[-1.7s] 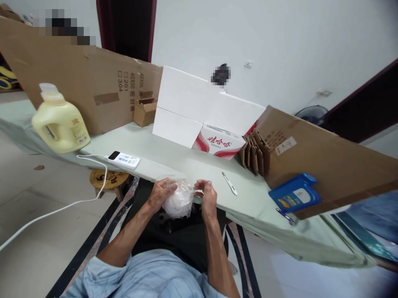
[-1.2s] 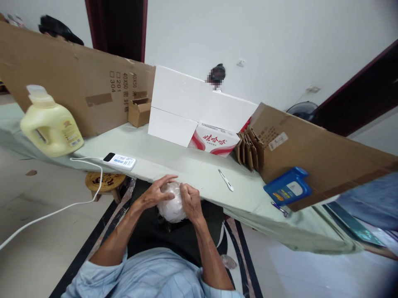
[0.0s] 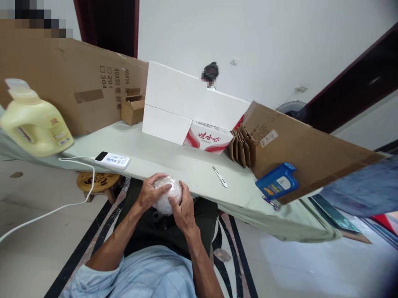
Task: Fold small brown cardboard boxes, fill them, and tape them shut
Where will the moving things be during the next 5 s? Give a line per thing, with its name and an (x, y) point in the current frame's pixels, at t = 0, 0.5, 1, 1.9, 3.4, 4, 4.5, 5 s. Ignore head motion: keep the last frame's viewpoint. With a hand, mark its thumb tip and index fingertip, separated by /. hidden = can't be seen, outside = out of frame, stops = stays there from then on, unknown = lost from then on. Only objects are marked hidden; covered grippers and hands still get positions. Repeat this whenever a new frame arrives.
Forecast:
white plastic-wrapped bundle: (167, 195) (167, 200) (171, 196) (174, 196) (173, 192) (172, 191) (173, 193) (176, 187)
left hand: (171, 185)/(169, 178) (173, 189)/(172, 175) (175, 183)/(171, 183) (178, 185)/(170, 193) (176, 182)/(174, 176) (175, 183)/(171, 174) (176, 181)/(172, 172) (178, 179)/(171, 170)
right hand: (170, 195)/(177, 182) (171, 195)/(177, 198) (180, 190)/(179, 186) (185, 189)/(181, 185) (188, 182)/(182, 183) (190, 179)/(182, 187) (191, 177)/(183, 185) (189, 179)/(183, 179)

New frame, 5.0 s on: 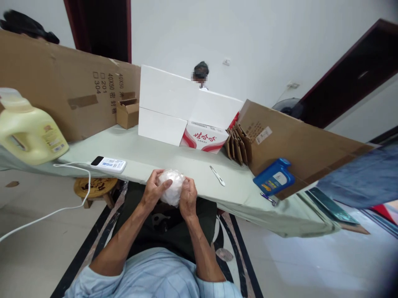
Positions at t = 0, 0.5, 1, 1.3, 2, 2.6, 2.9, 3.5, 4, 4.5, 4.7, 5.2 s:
white plastic-wrapped bundle: (172, 187) (171, 185) (171, 186) (170, 182) (167, 182) (165, 187) (166, 187) (167, 189) (165, 193) (167, 192) (165, 195) (170, 188)
left hand: (172, 179)/(166, 171) (168, 175)/(162, 169) (171, 179)/(166, 169) (166, 174)/(163, 169) (168, 178)/(162, 168) (168, 181)/(164, 172) (168, 179)/(163, 173) (168, 179)/(166, 174) (170, 185)/(169, 173) (170, 181)/(168, 176) (171, 184)/(171, 177) (170, 177)/(168, 174)
right hand: (184, 179)/(178, 180) (186, 179)/(178, 182) (188, 178)/(179, 178) (182, 182)/(177, 183) (168, 187)/(176, 173) (169, 187)/(174, 177) (172, 185)/(170, 182) (173, 188)/(174, 178) (170, 187)/(170, 188) (174, 185)/(173, 180) (174, 184)/(171, 181) (181, 182)/(179, 177)

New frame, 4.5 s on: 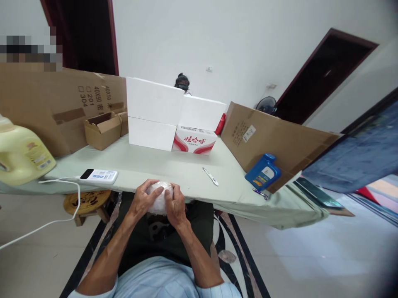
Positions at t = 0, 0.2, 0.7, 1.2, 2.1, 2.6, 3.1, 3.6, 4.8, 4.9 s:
white plastic-wrapped bundle: (159, 198) (157, 202) (162, 194) (160, 192) (160, 192) (158, 188) (155, 188) (156, 185) (157, 187) (157, 188)
left hand: (161, 187)/(160, 182) (162, 190)/(163, 182) (161, 183)/(160, 180) (161, 183)/(156, 177) (158, 182)/(155, 174) (154, 179)/(147, 172) (151, 178)/(145, 171) (154, 181)/(145, 170) (154, 180)/(147, 176) (155, 181)/(147, 176)
right hand: (166, 190)/(165, 186) (166, 189)/(163, 187) (173, 186)/(170, 182) (171, 187)/(170, 177) (166, 190)/(168, 177) (167, 187)/(161, 182) (165, 188)/(157, 188) (164, 189)/(159, 191) (167, 188)/(169, 189) (168, 189)/(169, 195)

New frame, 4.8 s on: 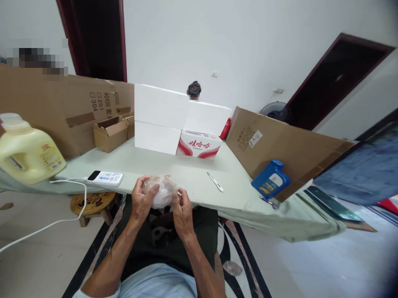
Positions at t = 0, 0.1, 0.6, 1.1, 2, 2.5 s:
white plastic-wrapped bundle: (160, 191) (161, 192) (161, 192) (162, 192) (163, 200) (179, 187)
left hand: (158, 184)/(151, 179) (159, 185)/(151, 180) (159, 186)/(151, 179) (160, 186)/(152, 181) (165, 192)/(159, 184) (177, 197)/(174, 176)
right hand: (170, 193)/(172, 193) (171, 193)/(173, 200) (171, 192)/(172, 195) (171, 192)/(176, 191) (176, 189)/(172, 196) (191, 181)/(187, 185)

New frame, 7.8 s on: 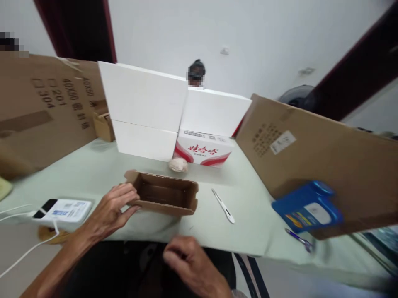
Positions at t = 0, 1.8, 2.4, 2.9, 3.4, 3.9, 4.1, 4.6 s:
small brown cardboard box: (163, 194) (157, 210) (157, 210) (157, 204) (161, 202) (160, 205) stops
left hand: (138, 201)/(138, 203) (120, 179)/(127, 184) (134, 197)/(134, 177) (141, 187)/(140, 171) (133, 217)/(127, 191) (134, 208)/(139, 188) (133, 209)/(139, 191) (138, 209)/(147, 199)
right hand: (171, 240)/(172, 250) (183, 227)/(180, 230) (182, 251)/(176, 258) (182, 208)/(182, 196) (184, 225)/(187, 212) (192, 221)/(196, 206) (188, 213)/(185, 205) (171, 211)/(170, 204)

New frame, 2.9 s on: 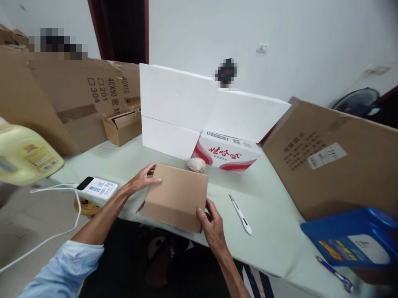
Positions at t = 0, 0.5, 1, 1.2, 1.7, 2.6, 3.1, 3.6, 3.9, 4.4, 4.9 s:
white utility knife: (241, 214) (241, 214) (241, 214) (241, 214) (241, 214) (237, 209) (226, 189) (192, 191) (191, 187) (195, 190) (227, 208)
left hand: (163, 179)/(162, 165) (155, 204)/(152, 180) (157, 196)/(162, 180) (156, 197)/(162, 182) (160, 198)/(168, 191) (155, 208)/(168, 183) (154, 207)/(170, 185) (157, 209)/(171, 185) (156, 209)/(170, 186) (155, 209)/(169, 185) (152, 211)/(165, 183)
right hand: (199, 207)/(199, 196) (199, 224)/(203, 212) (209, 221)/(215, 207) (206, 212)/(205, 203) (190, 206)/(190, 200) (239, 211)/(240, 211) (234, 196)/(230, 197) (204, 188)/(208, 195) (203, 186)/(206, 190) (211, 186)/(213, 194) (230, 205)/(230, 210)

